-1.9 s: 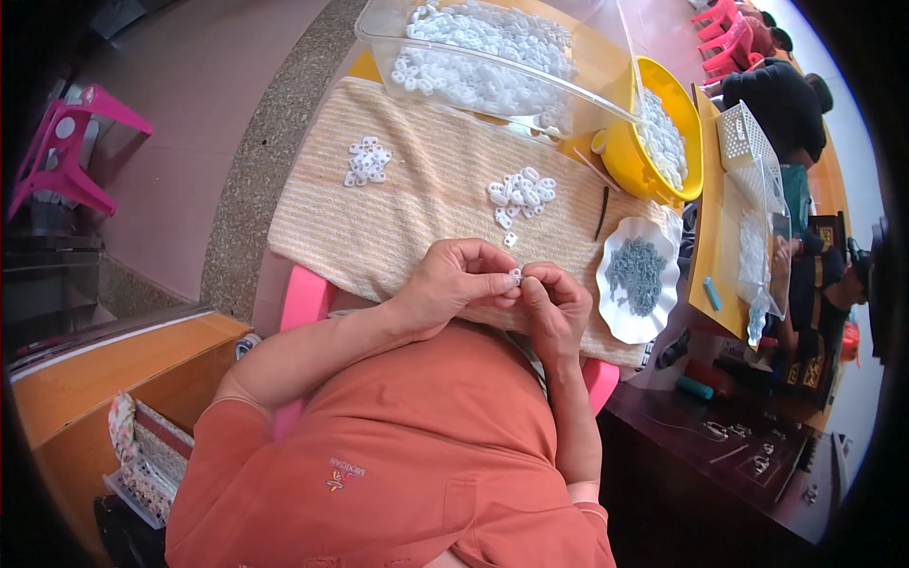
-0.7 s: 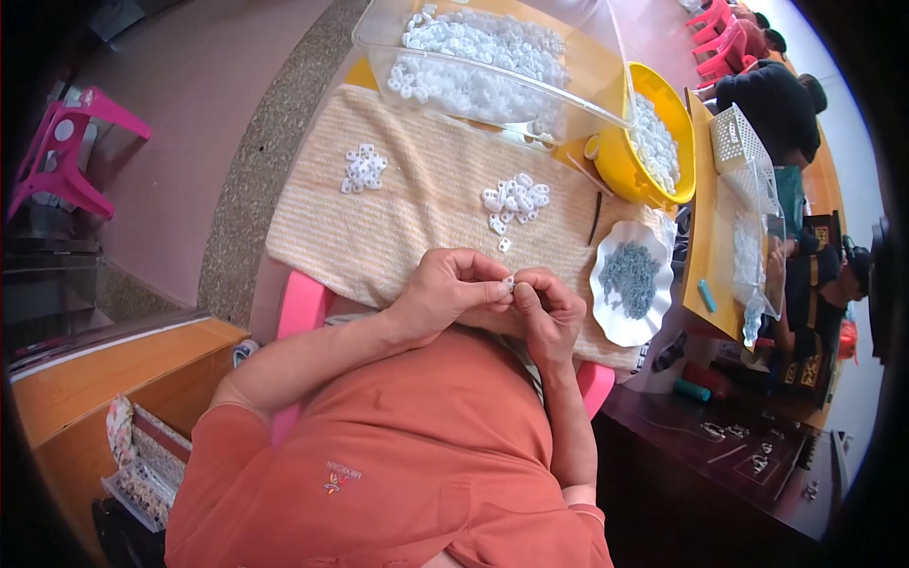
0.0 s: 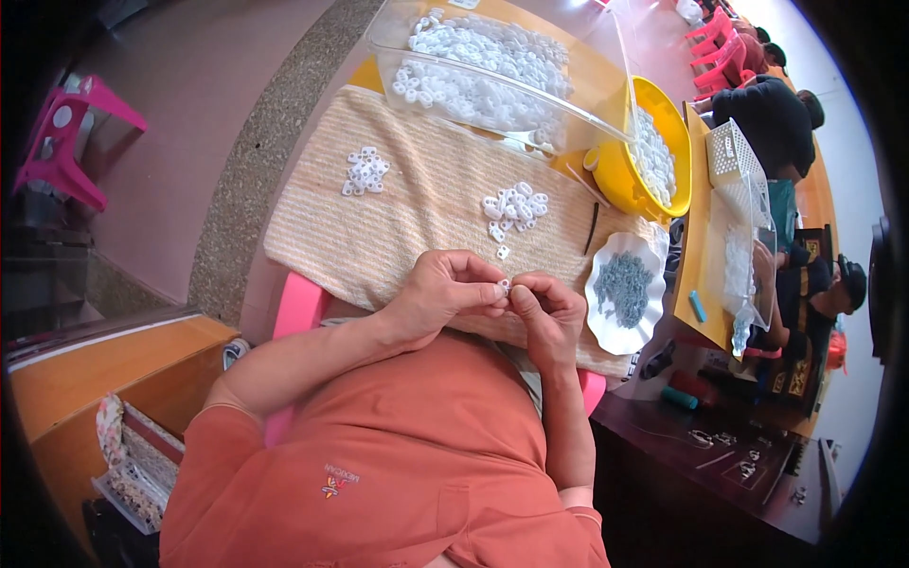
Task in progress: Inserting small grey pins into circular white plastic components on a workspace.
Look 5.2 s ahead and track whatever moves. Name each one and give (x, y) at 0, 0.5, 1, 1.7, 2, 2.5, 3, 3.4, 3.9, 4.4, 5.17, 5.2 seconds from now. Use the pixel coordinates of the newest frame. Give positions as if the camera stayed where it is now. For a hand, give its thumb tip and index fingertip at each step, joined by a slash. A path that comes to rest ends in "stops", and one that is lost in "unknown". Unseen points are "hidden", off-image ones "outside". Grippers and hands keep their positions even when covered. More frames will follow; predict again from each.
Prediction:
oval white plastic shell: hidden hidden hidden (549, 251) (551, 255) (541, 267) (535, 272) (530, 276) (523, 282) stops
right hand: (516, 288)/(513, 286) (537, 231)/(537, 221) (545, 223)/(547, 211) (551, 260)/(554, 251) (550, 263)/(556, 247) (539, 274)/(542, 262) (535, 288)/(531, 274) (534, 292)/(531, 266) (520, 296)/(524, 265) (517, 298)/(519, 271) stops

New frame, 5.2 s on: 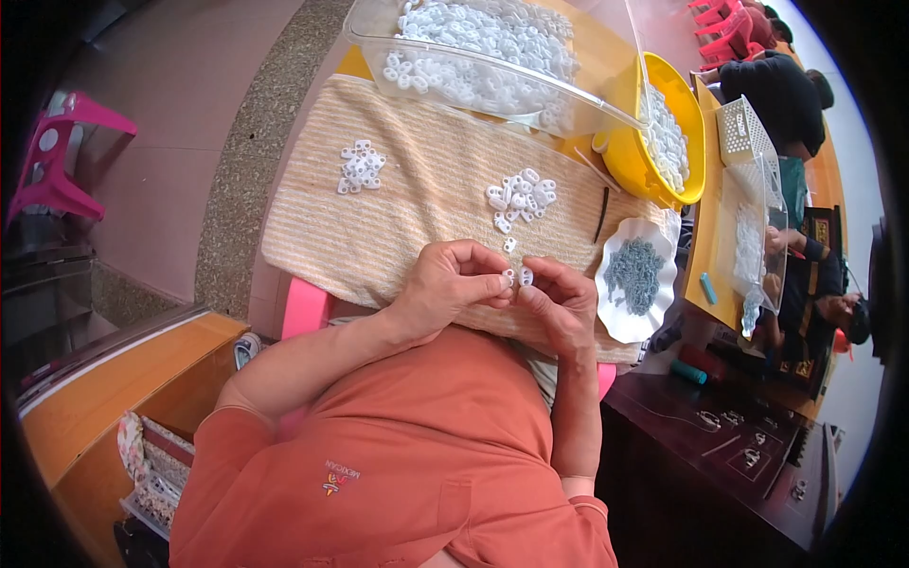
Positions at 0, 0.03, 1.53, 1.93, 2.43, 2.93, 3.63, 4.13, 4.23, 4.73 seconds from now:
left hand: (504, 279)/(508, 270) (504, 278)/(508, 270) (510, 282)/(512, 277) (506, 283)/(500, 282) (512, 293)/(502, 291) (505, 286)/(502, 285) (512, 279)/(506, 276) (401, 183)/(401, 168) (388, 176)/(386, 159) (379, 167)/(376, 165)
right hand: (523, 291)/(524, 261) (522, 291)/(524, 261) (521, 298)/(521, 267) (514, 298)/(514, 266) (504, 304)/(507, 276) (506, 296)/(515, 276) (697, 172)/(712, 163) (622, 269)/(635, 251) (631, 281)/(642, 265) (654, 314)/(664, 303)

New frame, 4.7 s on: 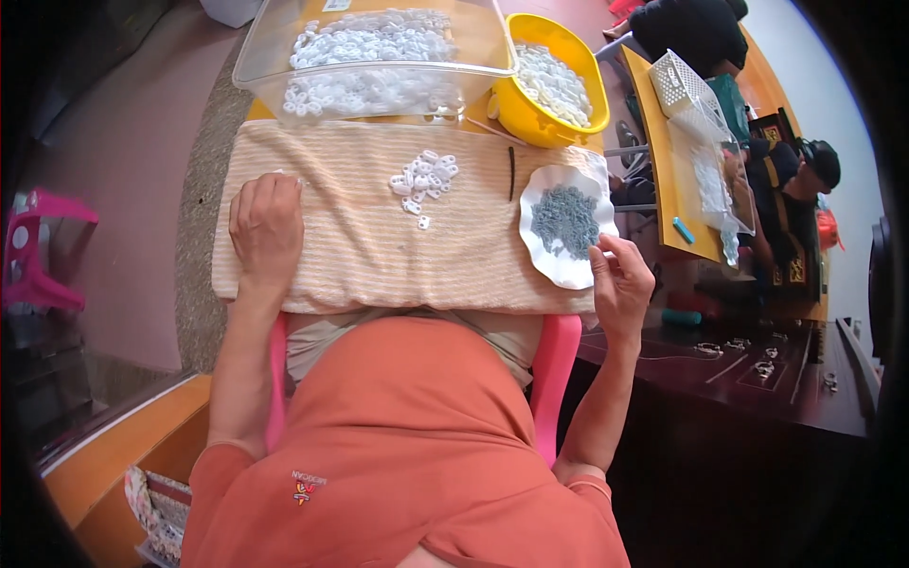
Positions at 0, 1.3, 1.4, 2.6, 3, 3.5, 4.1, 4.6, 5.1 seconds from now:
small white plastic component: hidden (346, 197) (348, 198) (366, 209) (369, 212) (372, 214) (380, 220) hidden hidden
left hand: (293, 189)/(290, 188) (339, 202)/(342, 191) (342, 203)/(345, 192) (362, 218)/(363, 205) (364, 221)/(367, 205) (365, 223)/(366, 213) (374, 230)/(376, 215) (382, 236)/(385, 219) (381, 234)/(383, 217)
right hand: (597, 252)/(604, 239) (552, 263)/(557, 251) (551, 264)/(556, 252) (539, 272)/(542, 266) (540, 268)/(544, 264) (548, 265)/(552, 263) (560, 259)/(562, 258) (562, 257)/(562, 252) (573, 257)/(575, 253)

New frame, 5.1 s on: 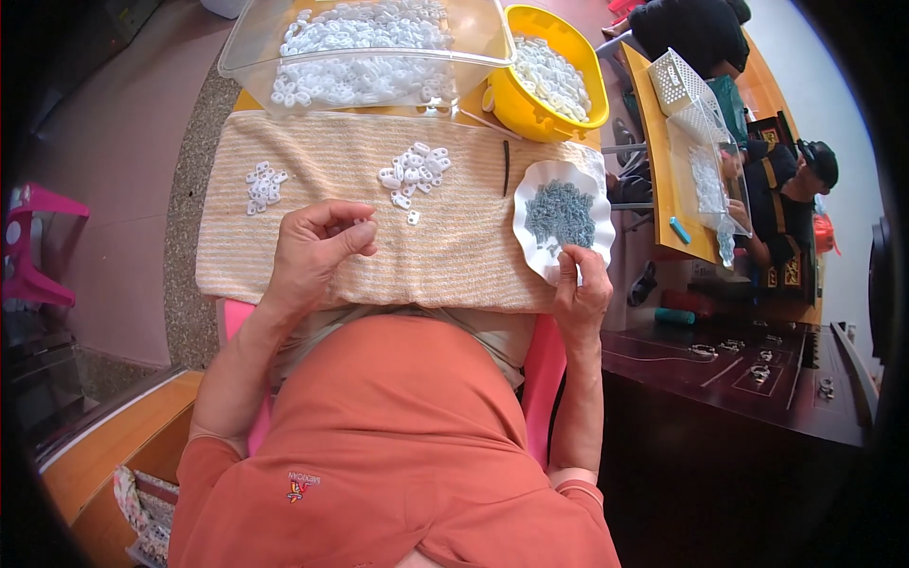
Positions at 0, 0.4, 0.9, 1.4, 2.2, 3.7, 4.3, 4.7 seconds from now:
small white plastic component: hidden hidden hidden (391, 242) (428, 278) stops
small grey pin: hidden hidden (567, 246) (533, 256) (431, 281) hidden hidden hidden
left hand: (369, 228)/(372, 211) (368, 228)/(370, 212) (368, 228)/(371, 212) (384, 250)/(389, 238) (420, 282)/(424, 276) (415, 271)/(417, 266) (417, 277)/(417, 273) (416, 282)/(416, 275)
right hand: (568, 254)/(569, 250) (567, 254)/(567, 245) (571, 253)/(575, 245) (534, 263)/(546, 242) (439, 286)/(443, 278) (432, 273)/(424, 275) stops

